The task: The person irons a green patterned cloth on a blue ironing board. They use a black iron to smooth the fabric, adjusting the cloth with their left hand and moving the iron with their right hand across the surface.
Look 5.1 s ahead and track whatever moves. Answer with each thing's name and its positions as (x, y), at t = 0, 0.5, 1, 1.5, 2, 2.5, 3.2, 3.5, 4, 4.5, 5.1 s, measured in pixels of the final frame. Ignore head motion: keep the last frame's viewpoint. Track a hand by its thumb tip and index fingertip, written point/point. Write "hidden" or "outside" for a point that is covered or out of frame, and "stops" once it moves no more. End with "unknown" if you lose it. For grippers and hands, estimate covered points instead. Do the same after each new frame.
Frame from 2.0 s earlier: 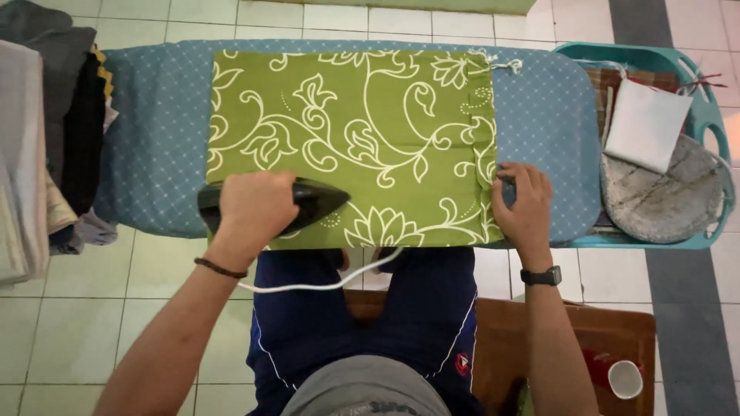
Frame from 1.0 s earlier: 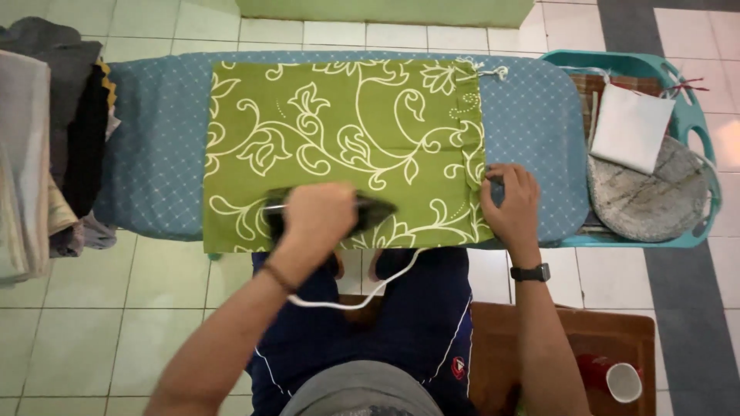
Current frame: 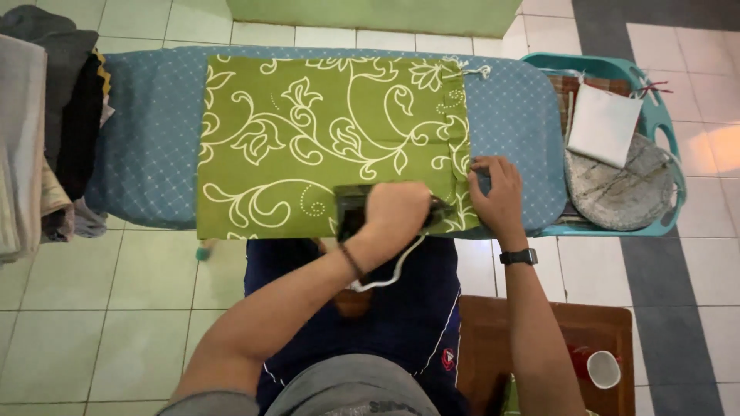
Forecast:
black iron: (387, 211) (260, 217) (396, 195) (302, 179) (325, 155) (358, 148) (296, 132) (386, 124) (262, 115) (369, 114) (374, 108)
left hand: (417, 199)/(416, 207) (271, 210)/(268, 209) (420, 189)/(423, 194) (311, 165)/(313, 168) (339, 138)/(337, 145) (377, 132)/(376, 142) (310, 115)/(307, 124) (406, 103)/(405, 114) (276, 95)/(274, 99) (383, 95)/(380, 103) (392, 88)/(391, 99)
right hand: (470, 175)/(474, 171) (468, 177)/(472, 173) (478, 171)/(479, 168) (475, 174)/(476, 173) (475, 176)/(479, 172) (474, 178)/(478, 172) (473, 176)/(476, 171) (475, 174)/(476, 152) (473, 175)/(466, 154) (474, 175)/(470, 155) (473, 178)/(470, 159)

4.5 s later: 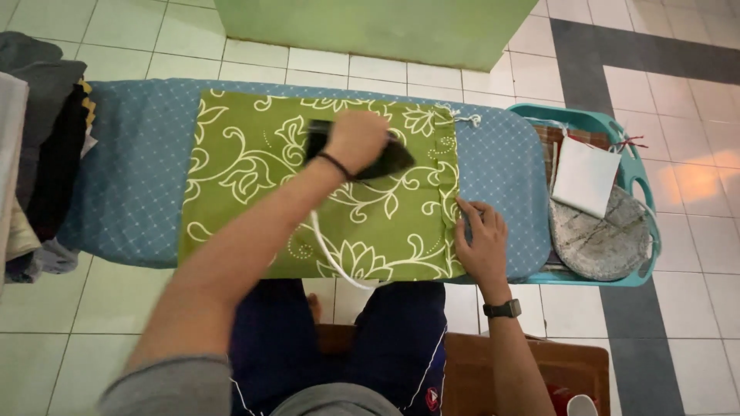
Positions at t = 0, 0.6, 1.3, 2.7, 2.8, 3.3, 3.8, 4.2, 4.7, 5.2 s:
black iron: (358, 151) (364, 146) (331, 130) (274, 114) (274, 113) (366, 125) (272, 137) (365, 143) (299, 158) (349, 165)
left hand: (374, 134)/(371, 141) (383, 128)/(381, 138) (348, 104)/(347, 115) (289, 89)/(283, 99) (288, 91)/(284, 99) (389, 107)/(384, 113) (284, 119)/(279, 125) (381, 124)/(377, 136) (317, 141)/(311, 149) (367, 150)/(362, 159)

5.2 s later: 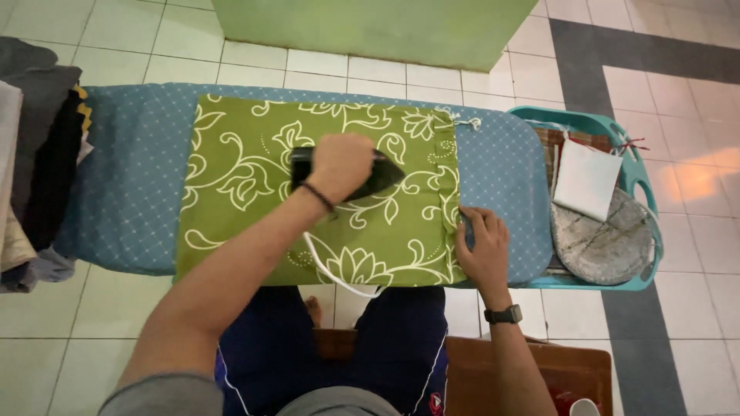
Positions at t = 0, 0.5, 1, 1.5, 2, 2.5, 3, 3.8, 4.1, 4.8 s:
black iron: (345, 173) (334, 176) (311, 181) (348, 186) (301, 201) (367, 216) (317, 221) (322, 226) (339, 233) (324, 241)
left hand: (363, 158)/(357, 167) (351, 158)/(346, 168) (325, 165)/(321, 176) (369, 166)/(367, 176) (314, 184)/(309, 195) (391, 197)/(387, 210) (333, 201)/(330, 211) (337, 208)/(335, 218) (359, 220)/(357, 229) (343, 229)/(341, 238)

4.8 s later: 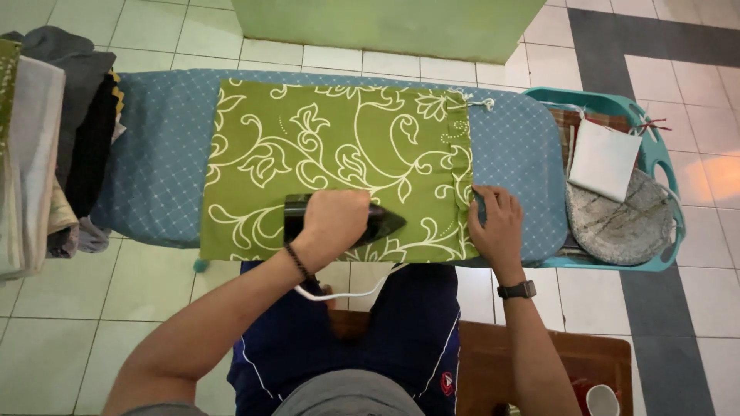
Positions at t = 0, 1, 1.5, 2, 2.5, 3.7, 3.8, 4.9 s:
black iron: (341, 220) (366, 227) (330, 230) (380, 201) (541, 130) (534, 153) stops
green floral patterned cloth: (341, 172) (341, 172) (341, 172) (341, 172) (341, 172) (341, 172) (341, 172) (327, 248)
left hand: (359, 208)/(357, 218) (384, 220)/(384, 228) (346, 218)/(344, 226) (383, 197)/(379, 185) (512, 132)/(507, 137) (369, 262)/(360, 206) (319, 280)/(318, 217) (23, 182)/(26, 175)
right hand: (474, 203)/(473, 190) (476, 202)/(475, 190) (476, 203)/(476, 190) (531, 239)/(521, 231) (462, 335)/(454, 329) (464, 266)/(457, 249) (466, 264)/(459, 247) (606, 206)/(624, 189)

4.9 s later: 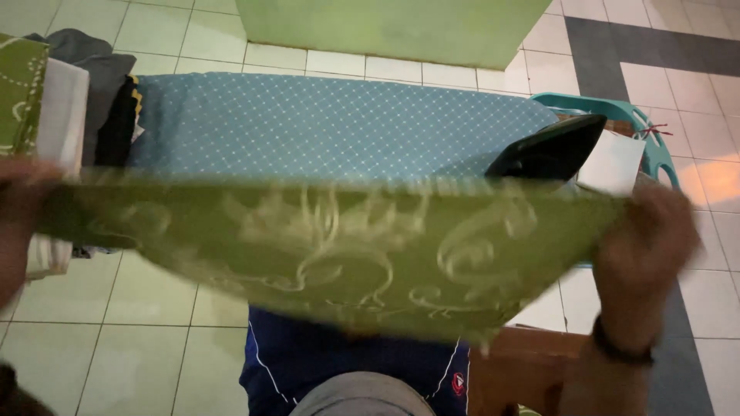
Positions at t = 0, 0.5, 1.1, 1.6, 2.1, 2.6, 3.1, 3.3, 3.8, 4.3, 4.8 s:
black iron: (547, 153) (547, 153) (547, 153) (547, 153) (547, 153) (539, 159) (468, 212) (349, 207) (385, 212) (288, 219) (390, 225)
green floral patterned cloth: (347, 248) (327, 190) (339, 191) (338, 177) stops
left hand: (46, 183)/(49, 176) (225, 99)/(229, 97) (244, 97)/(222, 79) (297, 183)/(260, 156) (505, 181)/(484, 132) (496, 162)/(498, 159) (416, 176)/(404, 199) (343, 191)/(326, 192) (406, 191)/(406, 197) (296, 201)/(290, 203) (411, 204)/(411, 210)
right hand: (617, 207)/(636, 190) (461, 118)/(459, 120) (445, 108)/(457, 94) (432, 254)/(450, 228) (441, 324)/(461, 287) (456, 345)/(461, 318) (521, 315)/(529, 301) (491, 268)/(504, 258) (467, 236)/(473, 237) (475, 232)/(477, 236) (475, 187)/(480, 190)

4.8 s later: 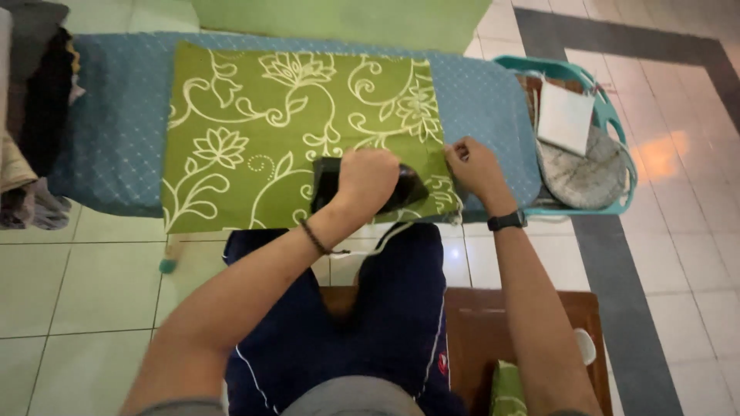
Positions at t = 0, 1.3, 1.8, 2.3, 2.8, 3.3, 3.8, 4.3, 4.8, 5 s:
black iron: (367, 186) (232, 153) (361, 132) (220, 140) (361, 124) (241, 131) (363, 131) (234, 125) (347, 118) (261, 113)
left hand: (386, 169)/(386, 175) (226, 137)/(226, 144) (374, 113)/(382, 123) (227, 128)/(213, 127) (372, 99)/(374, 121) (248, 115)/(239, 120) (380, 111)/(373, 125) (239, 103)/(227, 117) (368, 96)/(357, 107) (264, 87)/(262, 98)
right hand: (447, 149)/(452, 154) (441, 147)/(436, 133) (442, 147)/(441, 133) (438, 152)/(438, 137) (441, 148)/(440, 135) stops

